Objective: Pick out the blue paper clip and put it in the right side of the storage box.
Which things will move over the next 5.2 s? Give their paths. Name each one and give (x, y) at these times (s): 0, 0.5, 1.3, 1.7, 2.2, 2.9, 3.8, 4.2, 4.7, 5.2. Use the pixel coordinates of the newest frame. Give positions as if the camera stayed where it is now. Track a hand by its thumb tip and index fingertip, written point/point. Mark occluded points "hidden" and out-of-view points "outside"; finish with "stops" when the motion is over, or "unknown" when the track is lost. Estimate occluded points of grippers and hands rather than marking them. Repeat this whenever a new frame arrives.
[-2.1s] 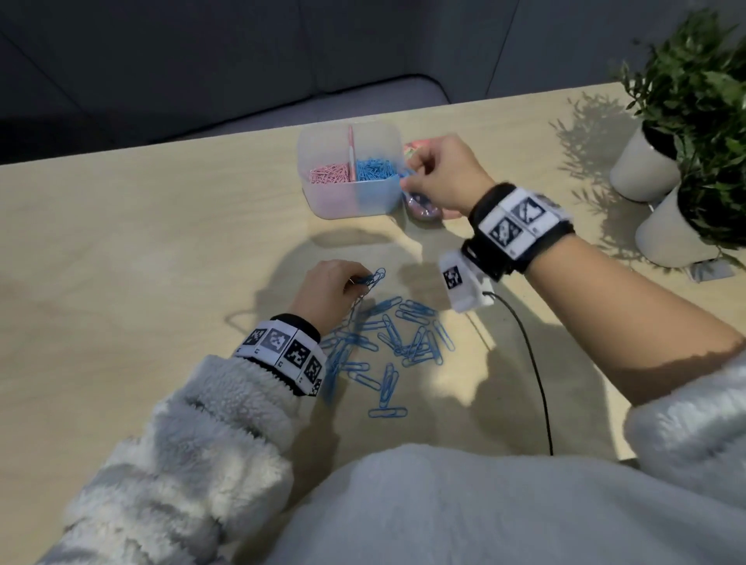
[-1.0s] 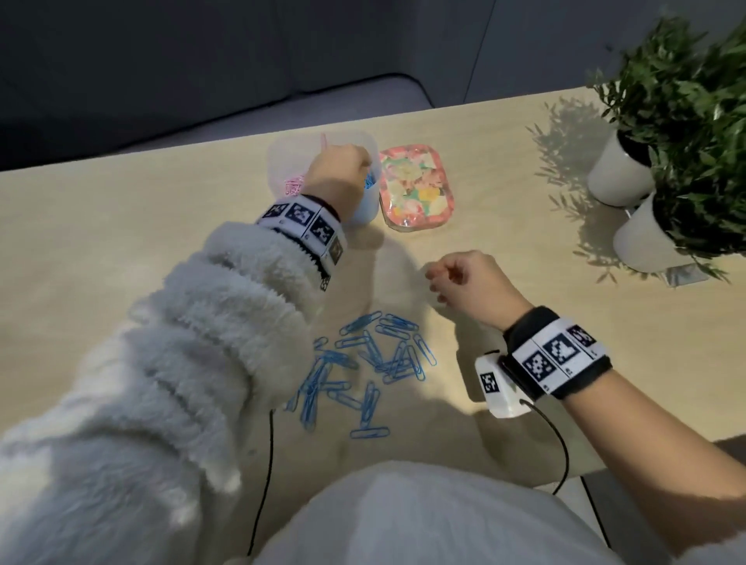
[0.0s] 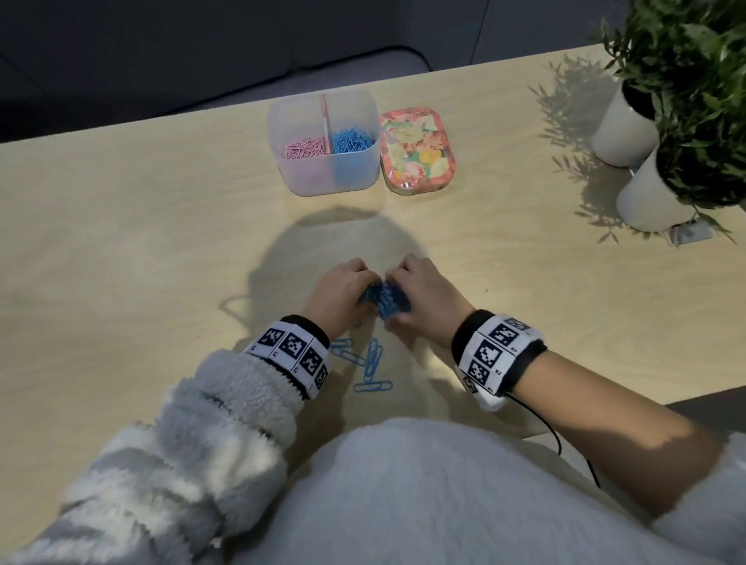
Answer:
large bunch of blue paper clips: (387, 298) (388, 288) (355, 130) hidden hidden hidden hidden hidden hidden hidden
few blue paper clips: hidden hidden (375, 287) (364, 127) hidden hidden hidden hidden hidden hidden
blue paper clip: hidden hidden (463, 349) (463, 349) (463, 349) (425, 328) hidden hidden hidden hidden
few blue paper clips: (373, 368) (373, 368) (373, 368) (373, 368) (373, 368) (373, 368) (368, 339) (372, 273) hidden hidden
few blue paper clips: hidden hidden hidden hidden hidden hidden (338, 348) (342, 350) (333, 264) (356, 120)
few blue paper clips: hidden hidden hidden hidden hidden hidden hidden hidden (352, 329) (396, 278)
left hand: (375, 307)/(379, 282) (369, 291)/(369, 283) (364, 287)/(371, 281) (354, 125)/(359, 122) (433, 294)/(406, 276) (375, 312)/(380, 303) (350, 354)/(344, 352) (342, 350)/(335, 344) (331, 262)/(327, 271) (352, 119)/(339, 123)
right hand: (386, 324)/(389, 286) (411, 282)/(402, 284) (358, 131)/(365, 125) (437, 161)/(423, 161) (465, 351)/(485, 343) (428, 328)/(417, 323) (384, 342)/(379, 336) (376, 279)/(371, 284) (370, 310)/(367, 304) (395, 279)/(385, 276)

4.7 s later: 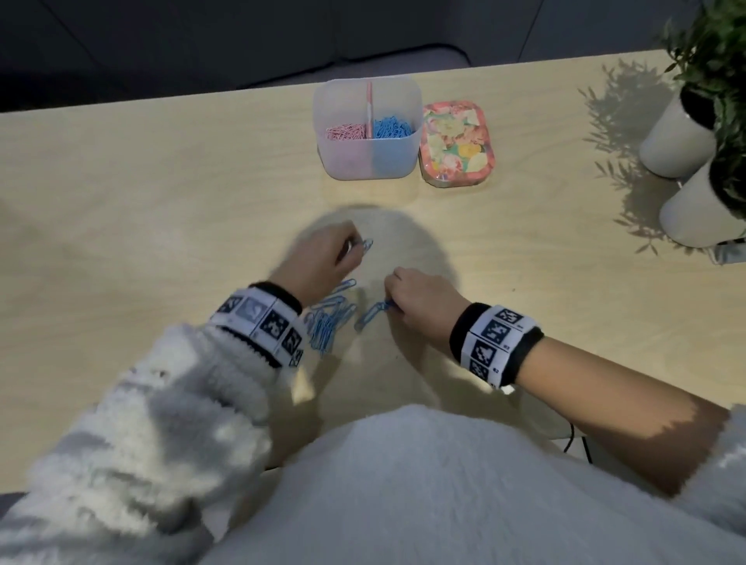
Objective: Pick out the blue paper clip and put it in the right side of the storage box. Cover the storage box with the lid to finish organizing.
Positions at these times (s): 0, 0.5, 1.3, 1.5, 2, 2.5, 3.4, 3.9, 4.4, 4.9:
few blue paper clips: (364, 245) (400, 106) hidden hidden hidden hidden hidden hidden hidden hidden
few blue paper clips: (374, 312) (423, 266) hidden hidden hidden hidden hidden hidden hidden hidden
bunch of blue paper clips: (325, 324) (325, 324) (325, 324) (317, 309) (325, 315) (345, 309) (334, 315) (364, 302) (364, 264) (390, 61)
small bunch of blue paper clips: hidden hidden hidden hidden (351, 300) (379, 285) (413, 300) (458, 272) (419, 99) hidden
left hand: (363, 242)/(357, 252) (396, 104)/(383, 108) (319, 286)/(301, 263) (335, 344)/(305, 308) (326, 327)/(326, 307) (336, 302)/(341, 295) (344, 323)/(341, 315) (387, 317)/(370, 308) (371, 278)/(356, 284) (400, 92)/(394, 106)
right hand: (394, 295)/(391, 290) (422, 267)/(413, 264) (381, 90)/(376, 85) (343, 289)/(337, 254) (352, 301)/(348, 297) (389, 286)/(381, 282) (412, 311)/(421, 302) (441, 259)/(436, 253) (414, 79)/(409, 81) (448, 67)/(441, 70)

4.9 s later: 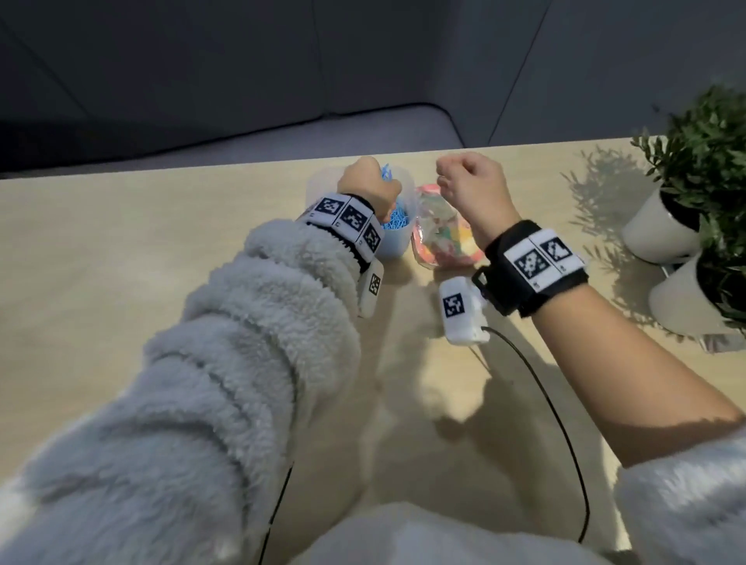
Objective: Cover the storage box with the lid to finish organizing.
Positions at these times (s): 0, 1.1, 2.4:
floral lid: (444, 227) (411, 174) (366, 223)
translucent divided storage box: (364, 211) (365, 243) (367, 259)
left hand: (393, 185)/(387, 197) (313, 227)/(332, 232) (314, 201)/(322, 200)
right hand: (441, 167)/(434, 171) (426, 243)/(434, 143) (394, 184)/(384, 187)

